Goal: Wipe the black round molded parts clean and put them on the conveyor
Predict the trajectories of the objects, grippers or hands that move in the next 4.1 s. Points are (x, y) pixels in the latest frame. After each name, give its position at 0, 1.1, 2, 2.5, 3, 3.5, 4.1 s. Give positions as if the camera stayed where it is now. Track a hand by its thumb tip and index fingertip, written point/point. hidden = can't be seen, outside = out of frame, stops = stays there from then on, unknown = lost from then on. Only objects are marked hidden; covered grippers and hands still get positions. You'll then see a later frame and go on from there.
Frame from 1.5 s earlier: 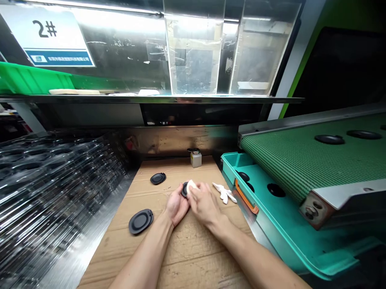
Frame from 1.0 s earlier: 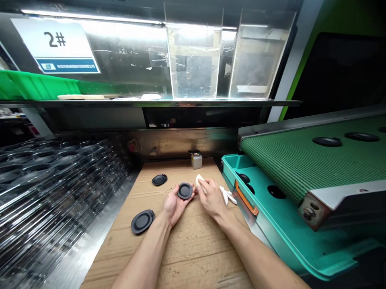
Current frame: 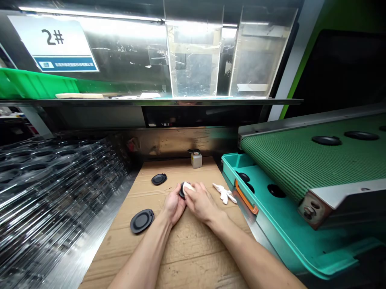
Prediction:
white round wiping pad: (188, 188) (195, 187) hidden hidden (186, 192) (193, 193) (196, 193)
black round molded part: (183, 190) (185, 190) (188, 187) (187, 187) (188, 186) (153, 198) (135, 222)
left hand: (182, 185)/(187, 183) (181, 185)/(188, 184) (192, 192)/(180, 173) (196, 192)/(178, 170) (183, 184)/(189, 185) (160, 196)/(157, 191) (145, 220)/(139, 217)
right hand: (187, 199)/(183, 194) (192, 198)/(191, 197) (198, 196)/(197, 195) (198, 197)/(197, 192) (186, 199)/(182, 192) (192, 199)/(193, 199) (195, 199)/(196, 197)

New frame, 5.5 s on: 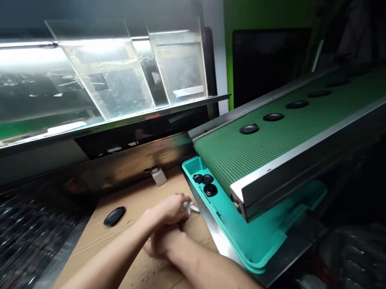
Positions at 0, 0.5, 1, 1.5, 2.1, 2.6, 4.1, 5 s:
white round wiping pad: hidden hidden hidden (157, 203) (138, 223) (138, 229) (147, 234) (146, 229)
black round molded part: (249, 128) (249, 128) (203, 135) (142, 219) (147, 217) (152, 216) (153, 217) (151, 223)
left hand: (189, 212)/(194, 202) (237, 121)/(232, 118) (210, 130)/(203, 132) (138, 222)/(135, 213) (138, 217)/(149, 208) (140, 216)/(149, 207) (142, 217)/(150, 211) (143, 217)/(150, 213)

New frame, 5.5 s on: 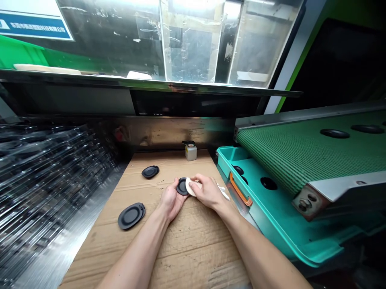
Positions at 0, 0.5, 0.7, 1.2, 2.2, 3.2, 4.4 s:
white round wiping pad: (191, 187) (193, 188) (197, 190) (190, 187) (190, 176) (196, 174) (189, 184)
right hand: (190, 183)/(189, 181) (195, 185)/(194, 182) (192, 189)/(191, 188) (192, 184)/(192, 184) (189, 178)/(191, 177) (194, 175)/(195, 171) (192, 181)/(190, 181)

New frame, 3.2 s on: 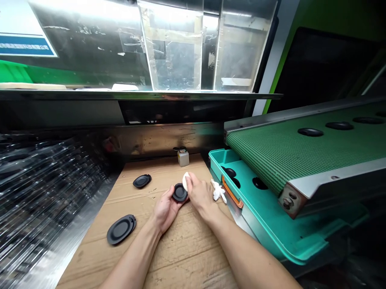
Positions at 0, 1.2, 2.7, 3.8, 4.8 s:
white round wiping pad: (186, 181) (180, 192) hidden (182, 194) (185, 198)
black round molded part: (180, 193) (175, 191) (175, 191) (168, 197) (176, 204)
left hand: (176, 188)/(182, 184) (174, 186)/(179, 183) (186, 201)/(165, 173) (162, 187)/(173, 189) (169, 188)/(186, 198)
right hand: (185, 183)/(186, 178) (182, 189)/(181, 189) (189, 186)/(191, 187) (181, 186)/(181, 190) (179, 195)/(177, 196)

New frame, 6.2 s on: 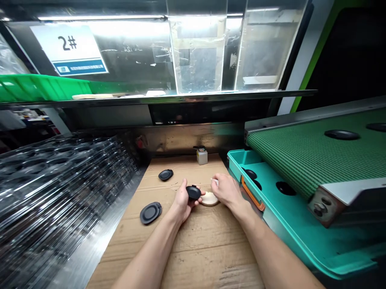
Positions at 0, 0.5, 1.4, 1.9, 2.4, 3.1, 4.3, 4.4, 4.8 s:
white round wiping pad: (209, 199) (206, 197) (203, 193) hidden hidden (198, 185) (197, 181) (201, 180) (202, 190)
black round molded part: (193, 193) (137, 213) (150, 207) hidden hidden (143, 214) stops
black round molded part: (342, 135) (342, 135) (342, 135) (342, 128) (288, 131) (191, 183) stops
left hand: (188, 180)/(199, 188) (147, 210)/(141, 204) (160, 206)/(157, 192) (355, 126)/(337, 123) (291, 125)/(285, 120) (190, 176)/(196, 175) (191, 179)/(196, 178) (189, 178)/(195, 177) (189, 178)/(194, 175)
right hand: (214, 181)/(212, 183) (194, 207)/(194, 199) (204, 199)/(202, 192) unknown

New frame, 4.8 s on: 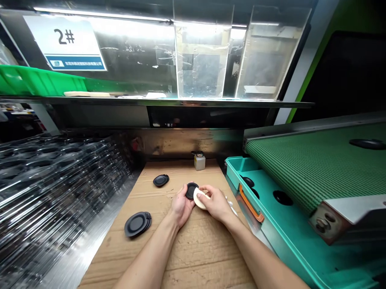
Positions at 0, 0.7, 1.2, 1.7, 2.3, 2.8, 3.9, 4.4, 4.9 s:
white round wiping pad: (200, 198) (198, 202) (207, 207) (200, 202) (206, 203) (202, 185) (194, 196) (194, 193) (209, 186)
left hand: (188, 185)/(193, 182) (195, 187)/(200, 187) (195, 186)/(201, 187) (197, 188)/(202, 188) (197, 188)/(203, 188) (195, 188)/(201, 189) (189, 187)/(196, 184) (191, 188)/(198, 185) (182, 184)/(190, 182)
right hand: (200, 195)/(199, 191) (200, 197)/(196, 197) (203, 200)/(201, 200) (201, 196)/(199, 196) (205, 198)/(200, 197) (202, 186)/(201, 188) (199, 187)/(201, 189) (197, 190)/(198, 186) (213, 181)/(212, 179)

